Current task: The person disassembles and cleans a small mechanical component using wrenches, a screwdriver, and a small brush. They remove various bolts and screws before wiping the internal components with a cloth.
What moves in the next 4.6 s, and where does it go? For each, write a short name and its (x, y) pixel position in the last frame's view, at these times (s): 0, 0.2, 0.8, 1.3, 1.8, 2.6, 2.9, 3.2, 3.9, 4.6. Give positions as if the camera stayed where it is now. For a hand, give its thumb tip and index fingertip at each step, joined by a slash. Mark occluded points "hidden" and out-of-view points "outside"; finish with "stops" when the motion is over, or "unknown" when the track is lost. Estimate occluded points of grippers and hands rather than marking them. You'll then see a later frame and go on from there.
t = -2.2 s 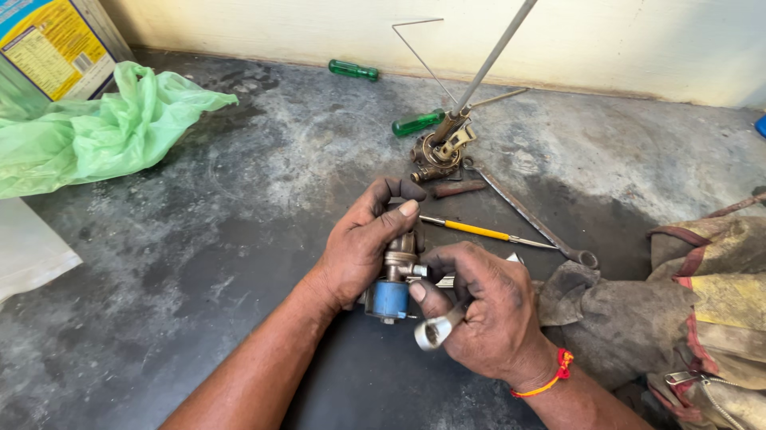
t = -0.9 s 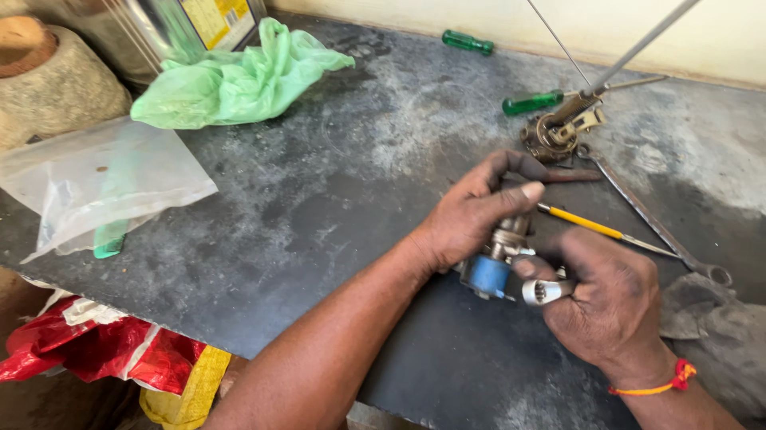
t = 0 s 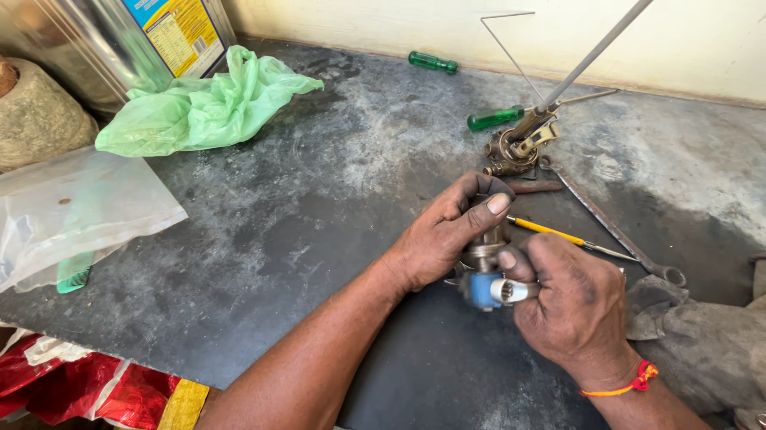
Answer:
metal valve with blue coil: (483, 259) (506, 243) (456, 214) (454, 219) (443, 206) (446, 221) (446, 210) (435, 201) (439, 214) (439, 199)
silver ring spanner: (529, 290) (547, 272) (532, 267) (599, 169) (466, 195) (582, 153) (467, 198) (470, 209) (470, 212) (498, 220)
left hand: (502, 201)/(509, 195) (504, 209)/(517, 193) (465, 169)/(485, 172) (471, 178)/(487, 182) (458, 165)/(469, 156) (471, 190)/(482, 178) (454, 164)/(470, 155) (435, 154)/(460, 153) (454, 167)/(475, 178) (433, 150)/(456, 160)
right hand: (504, 252)/(533, 272) (525, 231)/(546, 252) (477, 291)/(510, 237) (488, 228)/(492, 214) (475, 201)/(487, 214) (472, 222)/(481, 206) (473, 204)/(482, 208) (482, 207)/(486, 206) (448, 231)/(477, 217) (463, 225)/(477, 199)

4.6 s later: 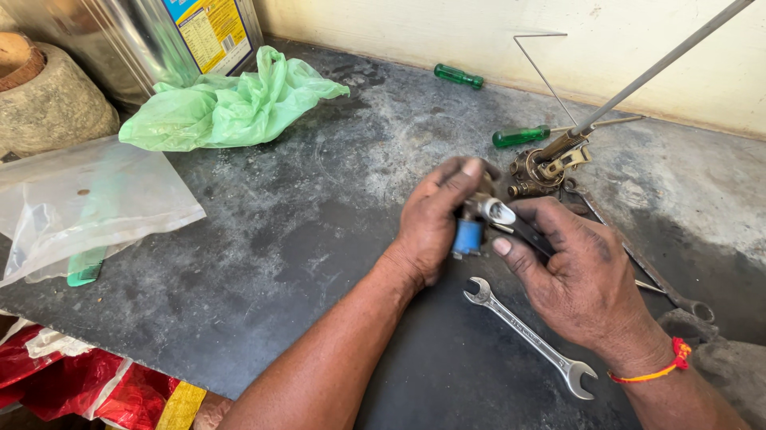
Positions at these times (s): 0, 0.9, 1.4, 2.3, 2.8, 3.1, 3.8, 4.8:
metal valve with blue coil: (472, 215) (496, 222) (475, 229) (483, 237) (475, 236) (478, 247) (476, 233) (470, 226)
silver ring spanner: (536, 241) (645, 210) (561, 170) (496, 226) (647, 194) (631, 216) (499, 230) (644, 205)
left hand: (472, 165)/(491, 177) (529, 233)/(507, 200) (483, 176)/(499, 185) (494, 184)/(497, 187) (497, 179)/(503, 205) (507, 197)/(513, 213) (490, 173)/(500, 192) (484, 169)/(499, 188)
right hand: (498, 243)/(514, 217) (680, 212)/(661, 203) (599, 208)/(594, 203) (505, 228)/(515, 242) (510, 247)/(522, 236) (505, 250)/(523, 240) (516, 228)/(518, 240) (511, 247)/(526, 241)

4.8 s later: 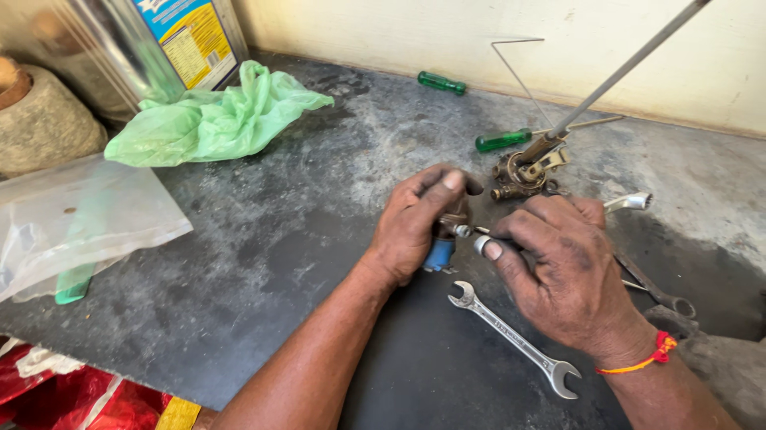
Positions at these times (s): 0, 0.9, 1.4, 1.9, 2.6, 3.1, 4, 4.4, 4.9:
metal valve with blue coil: (449, 231) (441, 225) (454, 242) (449, 259) (450, 236) (451, 252) (447, 236) (449, 262) (448, 235)
silver ring spanner: (614, 204) (612, 208) (599, 197) (586, 205) (612, 202) (598, 239) (472, 239) (606, 192) (522, 244)
left hand: (459, 174)/(477, 192) (430, 162)/(477, 191) (466, 184)/(482, 216) (494, 214)/(496, 223) (462, 178)/(484, 199) (477, 197)/(489, 208) (453, 179)/(475, 195) (491, 209)/(495, 230) (459, 177)/(475, 197)
right hand: (489, 250)/(503, 243) (488, 252)/(501, 246) (478, 258)/(489, 247) (477, 261)/(487, 242) (485, 247)/(497, 238) (478, 252)/(494, 248) (481, 240)/(491, 244) (478, 268)/(482, 248) (481, 246)/(491, 241)

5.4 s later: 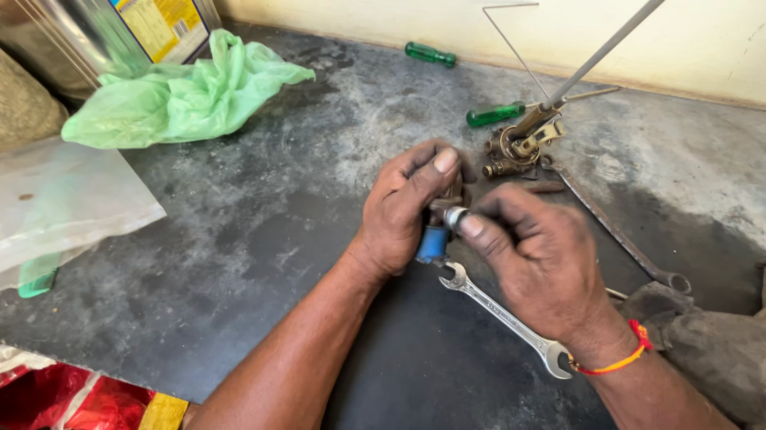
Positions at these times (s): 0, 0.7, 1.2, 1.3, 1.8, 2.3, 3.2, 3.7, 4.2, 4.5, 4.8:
metal valve with blue coil: (439, 219) (436, 253) (446, 218) (443, 217) (439, 251) (444, 219) (447, 231) (425, 197) (422, 196) (434, 201) (435, 204)
silver ring spanner: (457, 219) (585, 170) (474, 221) (519, 230) (590, 189) (514, 233) (512, 230) (642, 223) (596, 190) stops
left hand: (451, 154)/(472, 174) (482, 199)/(485, 220) (453, 160)/(472, 180) (451, 150)/(470, 181) (488, 197)/(489, 223) (446, 159)/(468, 182) (464, 170)/(473, 192) (419, 140)/(441, 170) (424, 138)/(440, 162) (436, 149)/(446, 169) (439, 151)/(449, 176)
right hand: (472, 218)/(479, 223) (463, 263)/(478, 241) (480, 224)/(486, 225) (477, 235)/(488, 229) (465, 250)/(484, 236) (475, 227)/(485, 228) (469, 231)/(484, 231) (497, 216)/(511, 214) (474, 228)/(490, 223) stops

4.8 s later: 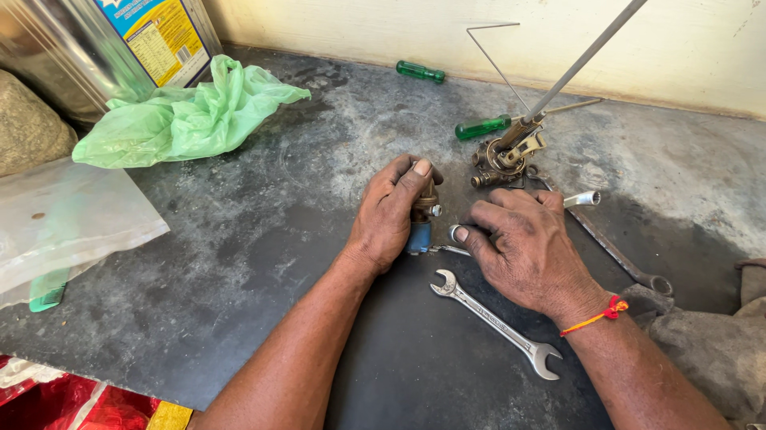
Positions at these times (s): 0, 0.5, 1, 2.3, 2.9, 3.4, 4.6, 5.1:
metal valve with blue coil: (423, 213) (398, 199) (391, 198) (438, 196) (451, 202) (449, 206) (524, 249) (524, 249)
silver ring spanner: (570, 201) (599, 205) (602, 208) (593, 216) (583, 216) (523, 224) stops
left hand: (424, 163)/(435, 185) (378, 141)/(406, 164) (367, 133)/(407, 161) (463, 191)/(450, 181) (465, 230)/(461, 172) (470, 238)/(462, 163) (236, 305)/(209, 273) (241, 388)/(219, 332)
right hand: (459, 236)/(474, 229) (490, 218)/(497, 213) (492, 229)/(500, 219) (490, 228)/(500, 221) (484, 242)/(486, 220) (495, 225)/(496, 166) (523, 208)/(515, 159) (608, 258)/(621, 205)

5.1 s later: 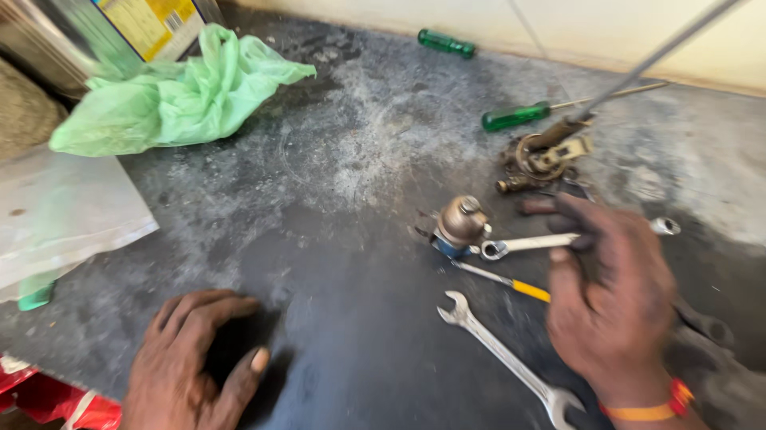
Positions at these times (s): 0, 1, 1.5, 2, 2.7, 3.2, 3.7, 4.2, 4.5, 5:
metal valve with blue coil: (460, 228) (460, 228) (460, 228) (460, 228) (460, 228) (460, 228) (416, 218) (450, 252) (445, 271) (439, 284)
silver ring spanner: (569, 239) (569, 239) (569, 239) (569, 239) (569, 239) (569, 239) (603, 219) (578, 239) (545, 209) (521, 221)
left hand: (260, 354)/(243, 309) (280, 356)/(269, 319) (290, 257)/(274, 229) (271, 298)/(255, 267) (268, 302)/(252, 270) (356, 260)/(329, 208) (398, 179)/(409, 183) (447, 201)/(458, 222) (453, 216)/(452, 241) (452, 225)/(446, 250)
right hand: (565, 246)/(570, 199) (581, 277)/(575, 243) (576, 175)/(561, 155) (519, 213)/(505, 199) (503, 220)/(492, 210) (496, 220)/(492, 207) (489, 237)/(500, 219) (482, 241)/(492, 233) (465, 269)/(469, 255) (453, 277)/(466, 265)

